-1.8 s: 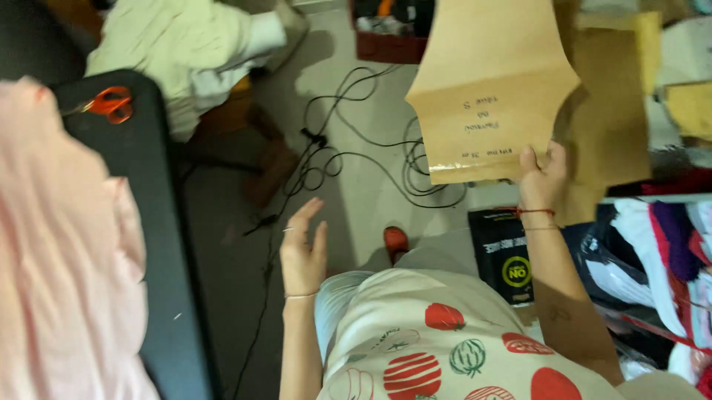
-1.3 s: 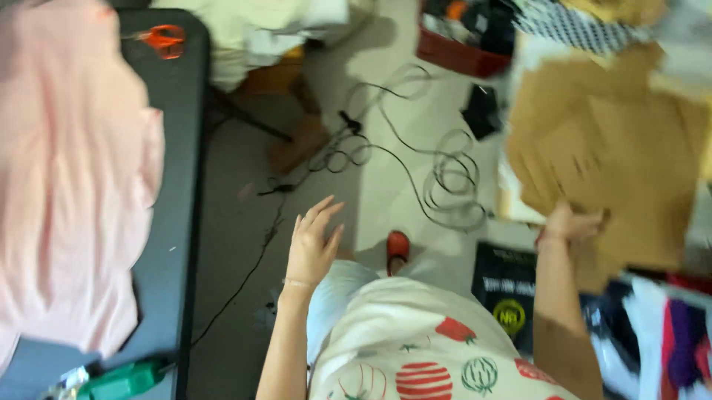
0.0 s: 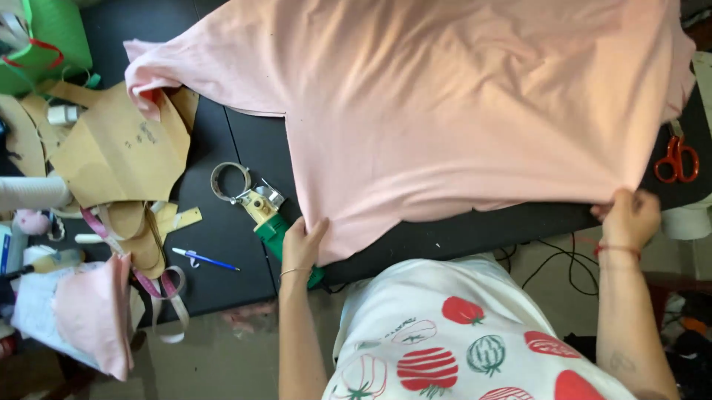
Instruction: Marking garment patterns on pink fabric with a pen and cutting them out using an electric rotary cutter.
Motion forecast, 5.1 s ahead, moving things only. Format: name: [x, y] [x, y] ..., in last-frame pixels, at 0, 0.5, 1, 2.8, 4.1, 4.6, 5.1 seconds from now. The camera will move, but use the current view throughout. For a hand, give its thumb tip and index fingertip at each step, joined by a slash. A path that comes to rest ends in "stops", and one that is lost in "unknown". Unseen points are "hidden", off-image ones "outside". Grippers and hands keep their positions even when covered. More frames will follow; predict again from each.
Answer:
large pink fabric: [456, 100] outside [470, 80] [488, 70] stops
brown paper pattern marked XS: [125, 147] [125, 147] [125, 147] [125, 147] [97, 193] [259, 154] [410, 117]
blue pen with white cap: [206, 260] [206, 260] [206, 260] [206, 260] [206, 260] [189, 272] [302, 195]
left hand: [325, 220]/[312, 238] [163, 40]/[183, 1] [323, 178]/[326, 173] [373, 130]/[367, 101] [202, 260]/[195, 273] [196, 286]/[196, 281] [303, 217]/[312, 214]

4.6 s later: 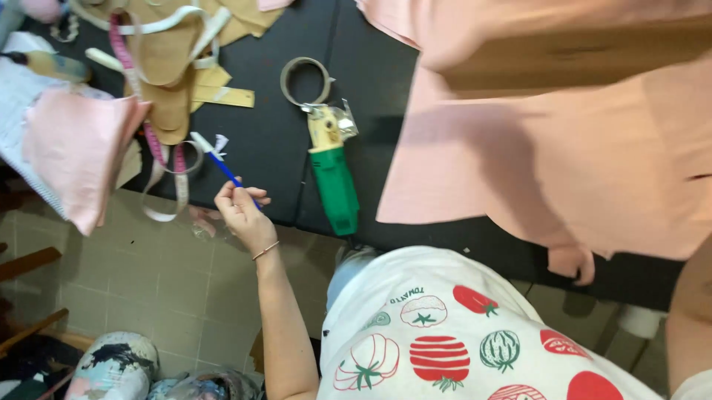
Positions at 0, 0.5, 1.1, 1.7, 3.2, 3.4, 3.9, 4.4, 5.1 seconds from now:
brown paper pattern marked XS: [384, 82] [547, 129] [534, 133] [522, 151] [517, 147] [519, 146] [510, 139] stops
blue pen with white cap: [222, 167] [394, 150] [601, 137] [622, 185] [625, 163] [625, 162] [701, 182] [649, 185] [664, 233]
left hand: [236, 189]/[236, 182] [403, 179]/[411, 179] [476, 157]/[475, 156] [436, 175]/[442, 140] [527, 198]/[521, 141] [527, 198]/[522, 142] [582, 208]/[603, 145] [575, 204]/[599, 146] [575, 186]/[597, 137]

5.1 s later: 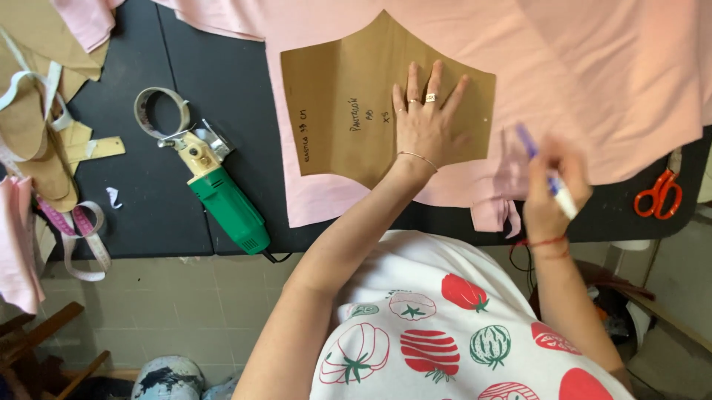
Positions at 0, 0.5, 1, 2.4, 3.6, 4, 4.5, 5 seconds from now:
blue pen with white cap: [546, 170] [435, 24] [541, 84] [305, 125] [402, 162] [427, 159] [540, 138] [577, 143]
left hand: [465, 134]/[464, 77] [439, 117]/[392, 33] [397, 111]/[369, 63] [361, 172]/[345, 144] [298, 161]/[305, 156] [336, 149]/[341, 149] [395, 160]/[397, 134] [394, 174]/[432, 148]
right hand: [537, 151]/[537, 145] [412, 20]/[412, 13] [508, 69]/[508, 68] [271, 152]/[267, 148] [360, 187]/[355, 182] [391, 190]/[388, 185] [505, 161]/[502, 155] [531, 171]/[558, 173]

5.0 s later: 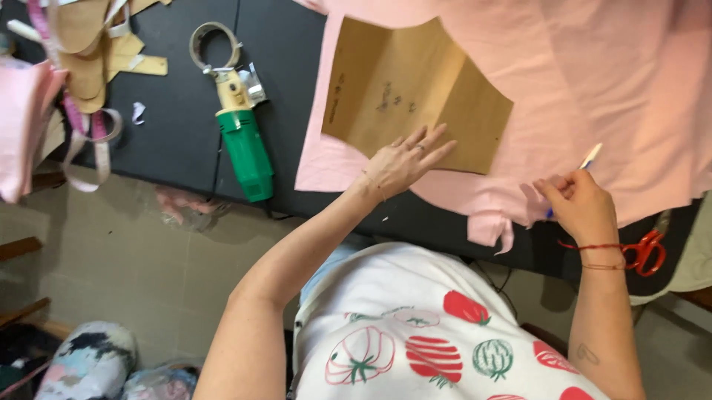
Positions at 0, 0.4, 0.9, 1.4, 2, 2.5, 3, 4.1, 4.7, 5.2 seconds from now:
brown paper pattern marked XS: [414, 98] [347, 30] [95, 34] [150, 60] stops
green electric rotary cutter: [243, 136] [243, 136] [244, 132] [433, 272] [467, 260] [481, 232] [507, 207] [577, 127] [543, 93] [512, 62]
left hand: [408, 160]/[450, 140] [213, 75]/[242, 44] [61, 101]/[74, 79] [334, 169]/[350, 171] [437, 203]/[454, 203] [437, 199]/[449, 200] [439, 201]/[453, 197] [449, 186]/[467, 178] [453, 190]/[452, 185] [422, 79]/[424, 55]
right hand: [533, 184]/[556, 192] [314, 181]/[324, 161] [224, 155]/[245, 109] [405, 276]/[430, 264] [437, 248]/[474, 257] [448, 216]/[482, 226] [478, 196]/[502, 199] [567, 148]/[570, 114] [534, 112]/[535, 80] [500, 79]/[506, 55]

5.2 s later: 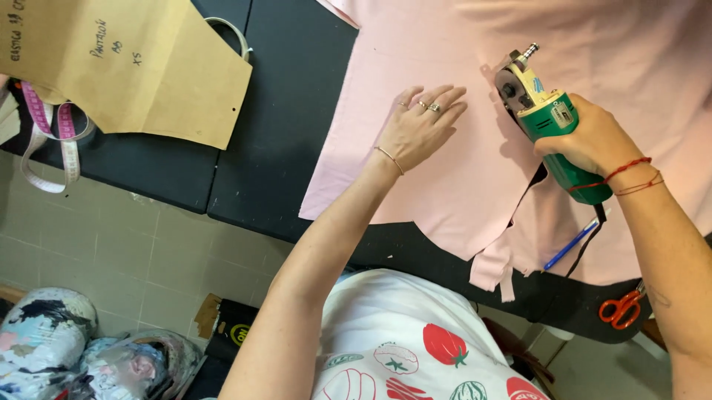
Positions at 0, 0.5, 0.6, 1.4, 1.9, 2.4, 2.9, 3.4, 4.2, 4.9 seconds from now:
green electric rotary cutter: [551, 128] [552, 73] [565, 58] [522, 30] [478, 35] [402, 26] [470, 80] [585, 271] [560, 248] [502, 230]
left hand: [453, 128]/[463, 107] [443, 117]/[459, 100] [441, 115]/[456, 100] [434, 110]/[448, 100] [432, 113]/[451, 103] [433, 110]/[453, 95] [440, 138]/[444, 108] [481, 248]/[478, 250] [470, 254]/[483, 255] [471, 257]/[478, 260]
right hand: [539, 150]/[547, 120] [545, 104]/[539, 56] [564, 91]/[549, 38] [538, 64]/[518, 35] [488, 71]/[470, 31] [412, 66]/[414, 29] [469, 129]/[464, 64] [588, 303]/[580, 255] [561, 277]/[557, 239] [508, 258]/[502, 226]

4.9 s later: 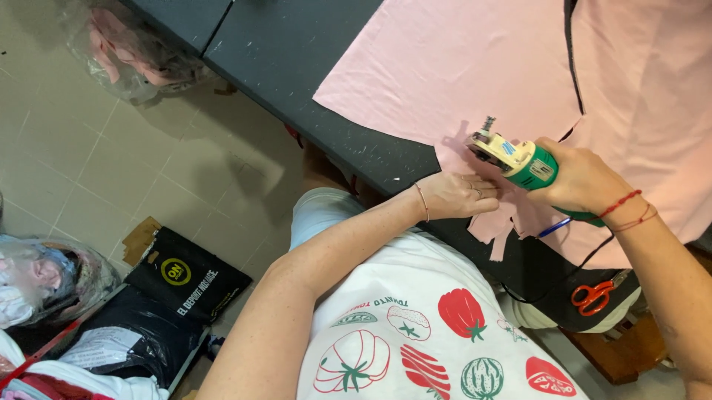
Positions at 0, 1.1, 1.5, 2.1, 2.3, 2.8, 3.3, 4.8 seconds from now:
green electric rotary cutter: [532, 167] [454, 174] [451, 150] [422, 76] [410, 64] [344, 109] [344, 59] [408, 66]
pink fabric scrap strip: hidden hidden hidden hidden hidden [313, 33] [303, 24] [53, 5]
left hand: [484, 195]/[492, 199] [392, 123]/[395, 120] [387, 120]/[389, 121] [375, 101]/[375, 102] [347, 94]/[344, 66] [294, 27]/[294, 33] [281, 27]/[278, 37] outside
right hand: [530, 195]/[531, 164] [428, 198]/[458, 167] [427, 172]/[456, 142] [404, 112]/[428, 73] [391, 102]/[418, 64] [303, 92]/[352, 112] [307, 28]/[351, 61] [400, 16]/[406, 29]

